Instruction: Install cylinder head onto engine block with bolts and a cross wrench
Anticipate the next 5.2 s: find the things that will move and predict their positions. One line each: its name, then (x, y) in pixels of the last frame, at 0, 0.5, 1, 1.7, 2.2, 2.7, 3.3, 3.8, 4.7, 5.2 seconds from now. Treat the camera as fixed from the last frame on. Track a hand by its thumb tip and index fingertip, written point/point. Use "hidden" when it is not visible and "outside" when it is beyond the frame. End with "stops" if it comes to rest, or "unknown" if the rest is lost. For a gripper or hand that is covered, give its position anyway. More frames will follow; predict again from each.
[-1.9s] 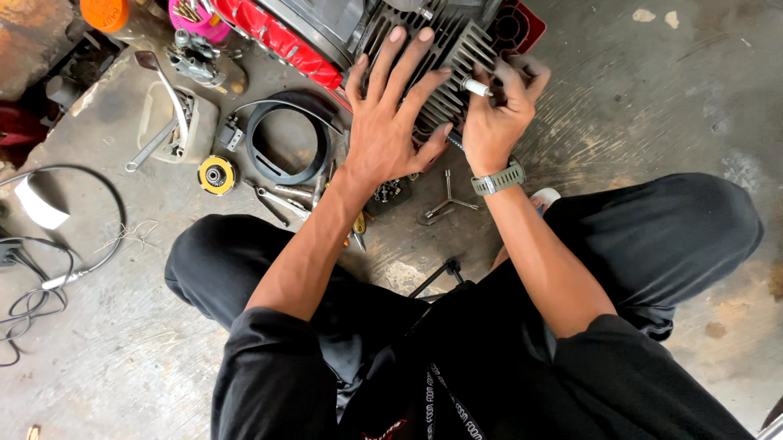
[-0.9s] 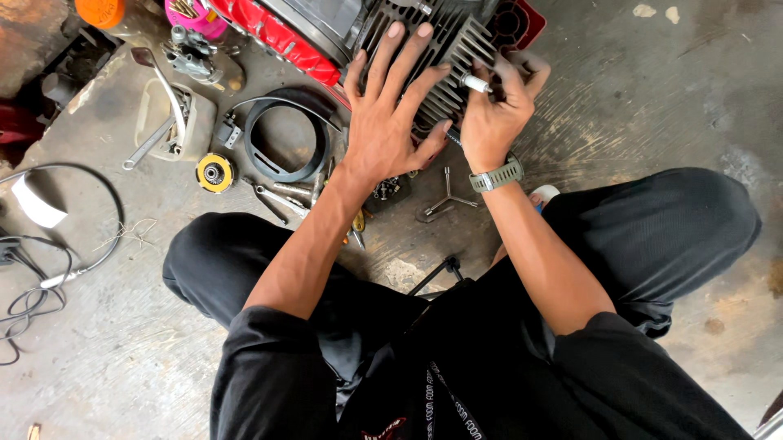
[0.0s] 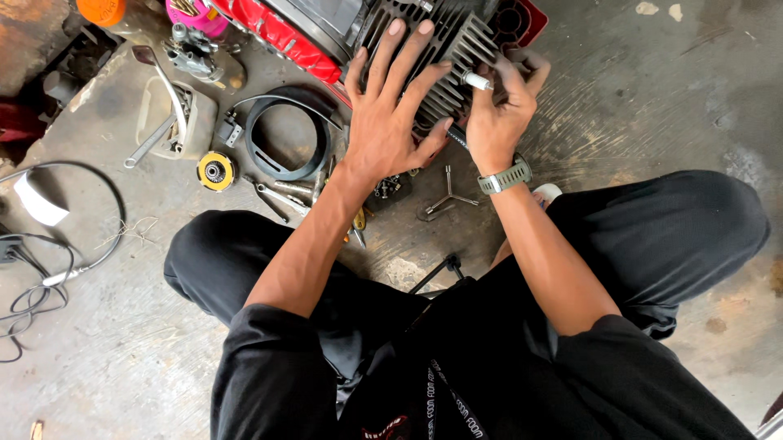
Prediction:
small dark metal nut: hidden hidden hidden hidden hidden hidden hidden hidden (460, 163) (470, 120)
right hand: (485, 64)/(481, 53) (482, 66)/(480, 54) (482, 67)/(475, 58) (480, 69)/(474, 63) (483, 71)/(479, 66) (455, 133)/(454, 126) (384, 197)/(388, 192) (370, 191)/(381, 174) (441, 170)/(440, 161) (471, 129)/(474, 117)

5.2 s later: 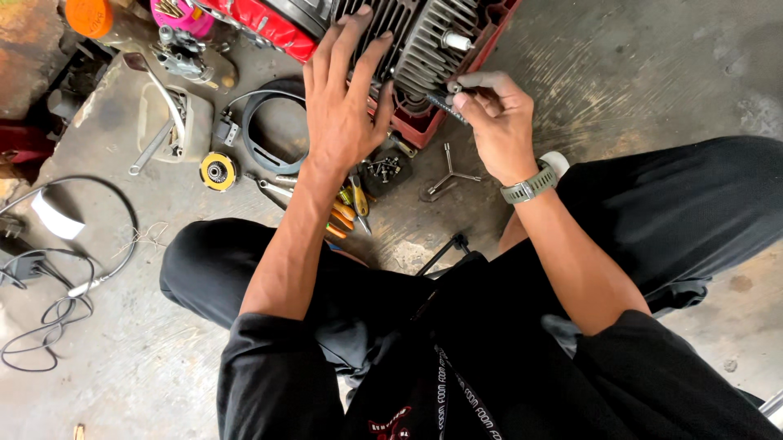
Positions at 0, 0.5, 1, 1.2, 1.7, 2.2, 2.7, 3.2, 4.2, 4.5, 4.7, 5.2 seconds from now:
small dark metal nut: (455, 88) (466, 100) (461, 108) (466, 115) (450, 117) (447, 125) (452, 121) (445, 117) (429, 114) (428, 113) (426, 117) (423, 111)
left hand: (387, 81)/(386, 36) (383, 80)/(387, 38) (379, 79)/(386, 39) (380, 80)/(386, 39) (371, 84)/(376, 45) (371, 85)/(380, 44) (370, 91)/(379, 45) stops
right hand: (457, 97)/(458, 85) (447, 91)/(449, 86) (443, 90)/(446, 88) (446, 94)/(449, 93) (430, 98)/(431, 96) (431, 111)/(434, 99) (428, 104)/(435, 95) (431, 109)/(428, 103) (427, 95)/(429, 109) (426, 95)/(425, 106) (424, 101)/(426, 119) (426, 109)/(420, 113)

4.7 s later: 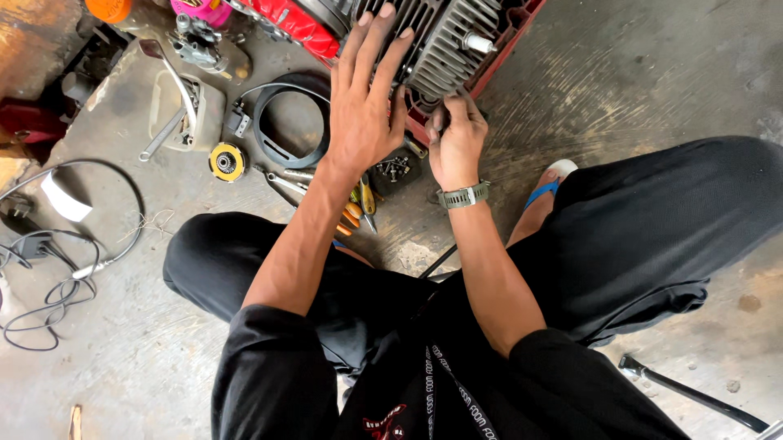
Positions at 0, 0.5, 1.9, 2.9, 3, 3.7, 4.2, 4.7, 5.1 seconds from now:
small dark metal nut: (445, 112) (442, 107) (445, 107) (453, 101) (452, 97) (451, 103) stops
right hand: (444, 96)/(444, 115) (446, 105)/(439, 109) (435, 110)/(457, 83) (460, 114)/(456, 93) (457, 115)/(464, 102) (451, 118)/(453, 93) (452, 118)/(458, 102) (447, 122)/(452, 99) (452, 119)/(454, 92)

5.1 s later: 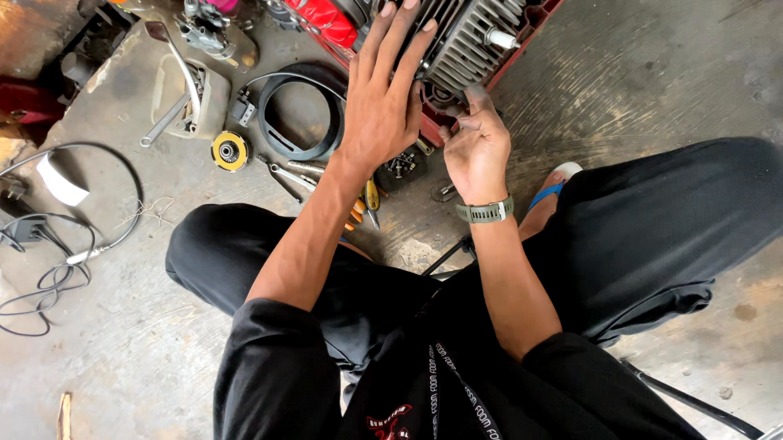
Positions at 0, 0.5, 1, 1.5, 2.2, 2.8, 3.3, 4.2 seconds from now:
right hand: (466, 116)/(469, 89) (470, 118)/(471, 92) (472, 117)/(478, 105) (470, 115)/(469, 91) (477, 115)/(471, 91) (474, 117)/(471, 92) (470, 116)/(472, 91) (472, 113)/(470, 85)

